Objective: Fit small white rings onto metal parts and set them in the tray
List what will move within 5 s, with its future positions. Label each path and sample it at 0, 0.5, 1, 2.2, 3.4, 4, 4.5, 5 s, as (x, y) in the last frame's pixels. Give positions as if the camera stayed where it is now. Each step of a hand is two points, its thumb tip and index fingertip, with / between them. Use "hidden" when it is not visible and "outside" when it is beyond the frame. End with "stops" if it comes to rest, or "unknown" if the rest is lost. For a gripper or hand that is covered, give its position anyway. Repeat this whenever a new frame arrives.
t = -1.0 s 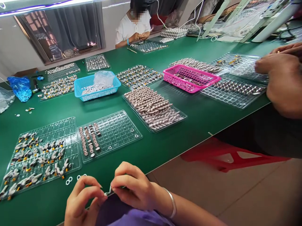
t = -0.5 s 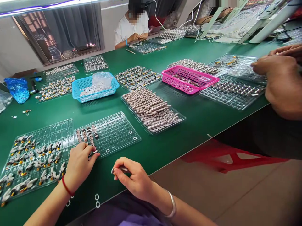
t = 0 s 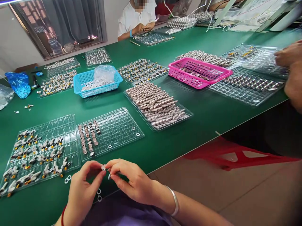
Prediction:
white stemmed part with metal head: (110, 176) (107, 183) (115, 173) (112, 175) (112, 178) (104, 178) (104, 177) (100, 177)
small round metal cap: (103, 168) (103, 173) (106, 177) (105, 178) (103, 182) (101, 179) hidden hidden
left hand: (104, 171)/(104, 168) (105, 178)/(105, 170) (109, 183)/(108, 174) (106, 183)/(105, 177) (102, 186)/(104, 182) (102, 181)/(103, 178) unknown
right hand: (114, 177)/(111, 179) (111, 185)/(107, 186) (110, 174)/(111, 177) (108, 178)/(109, 182) (101, 181)/(107, 183) (102, 180)/(100, 181) (101, 182)/(101, 177) (102, 181)/(92, 176)

